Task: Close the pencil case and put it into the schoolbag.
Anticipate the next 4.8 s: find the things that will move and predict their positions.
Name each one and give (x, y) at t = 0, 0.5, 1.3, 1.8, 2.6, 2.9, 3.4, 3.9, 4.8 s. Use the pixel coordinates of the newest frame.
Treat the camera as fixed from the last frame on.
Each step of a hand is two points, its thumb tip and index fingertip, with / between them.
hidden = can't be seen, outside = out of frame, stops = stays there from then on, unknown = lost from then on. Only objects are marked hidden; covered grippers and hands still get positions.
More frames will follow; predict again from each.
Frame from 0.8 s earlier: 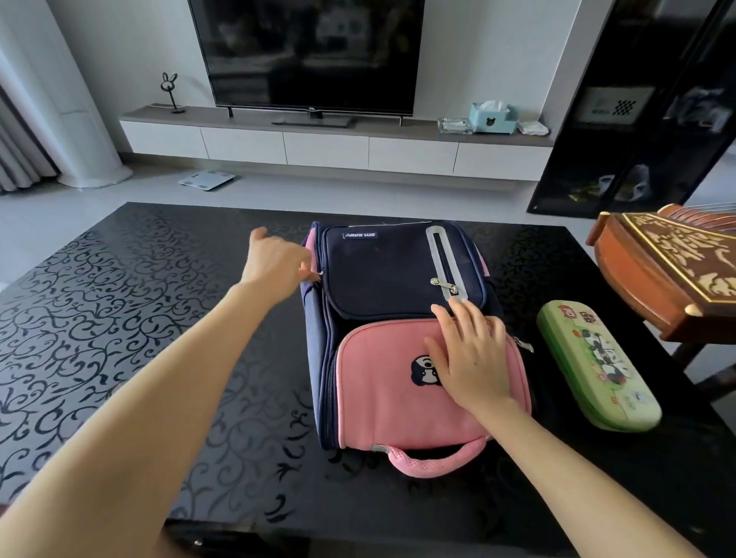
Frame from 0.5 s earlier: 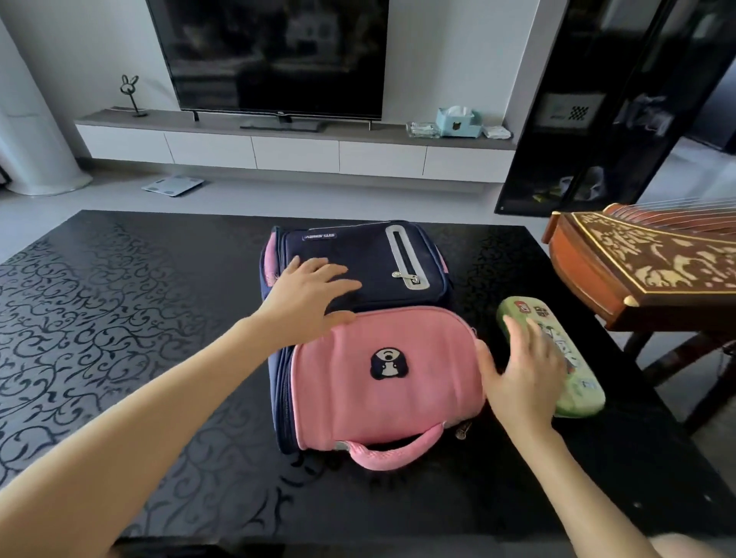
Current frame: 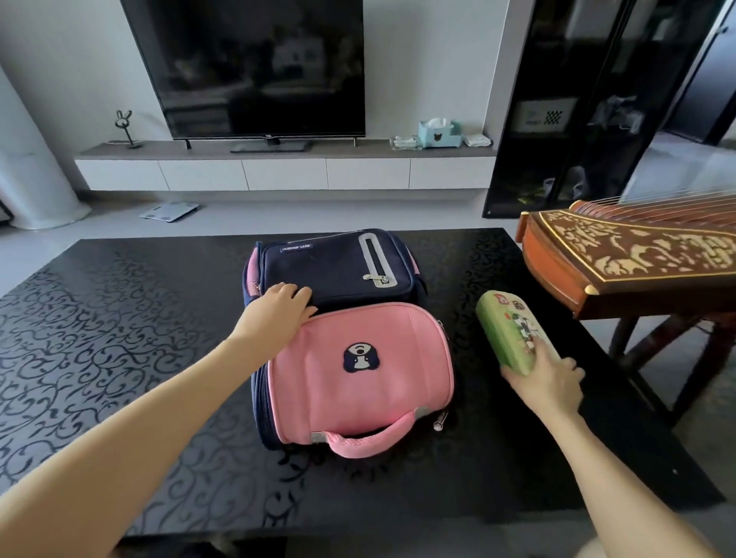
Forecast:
green cartoon pencil case: (520, 337) (418, 314) (359, 294) (373, 291) hidden hidden hidden hidden hidden
left hand: (312, 308)/(301, 299) (298, 226)/(293, 234) (370, 266)/(370, 259) (395, 249)/(385, 256) (278, 309)/(267, 273) (251, 311)/(264, 283) (259, 291)/(257, 285) (238, 293)/(244, 303) (254, 305)/(265, 293)
right hand: (501, 365)/(540, 336) (451, 373)/(457, 308) (391, 310)/(405, 287) (393, 293)/(403, 275) (340, 310)/(336, 280) (319, 317)/(323, 287) (293, 304)/(308, 286) (302, 303)/(318, 295) (287, 313)/(294, 331)

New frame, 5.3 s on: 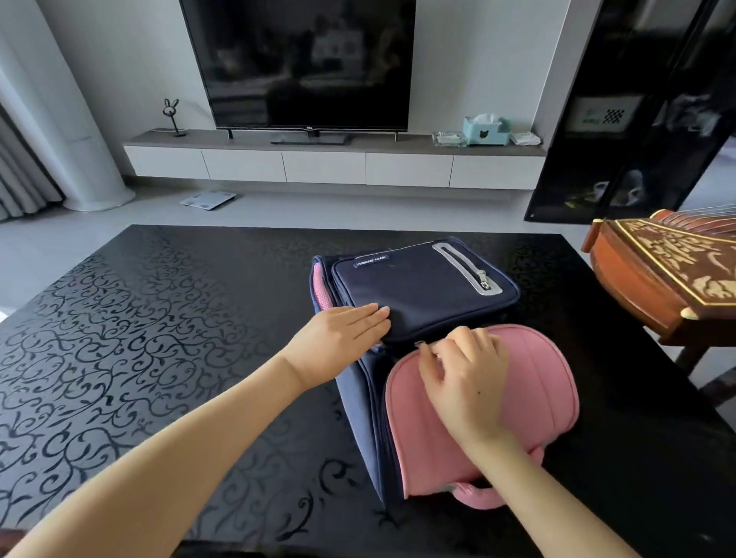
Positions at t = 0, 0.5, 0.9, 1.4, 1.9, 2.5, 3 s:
navy and pink schoolbag: (437, 345) (432, 358) (430, 363) (433, 359) (489, 360) (504, 342) (526, 253)
left hand: (357, 330)/(382, 324) (446, 350)/(435, 298) (451, 348)/(446, 337) (363, 330)/(322, 322) (486, 368)/(510, 432) (435, 349)/(409, 289) (443, 313)/(443, 272)
right hand: (429, 341)/(438, 362) (507, 333)/(510, 350) (519, 317)/(524, 319) (570, 408)/(565, 414) (570, 441)/(639, 417) (575, 434)/(602, 404) (656, 230)/(649, 205)

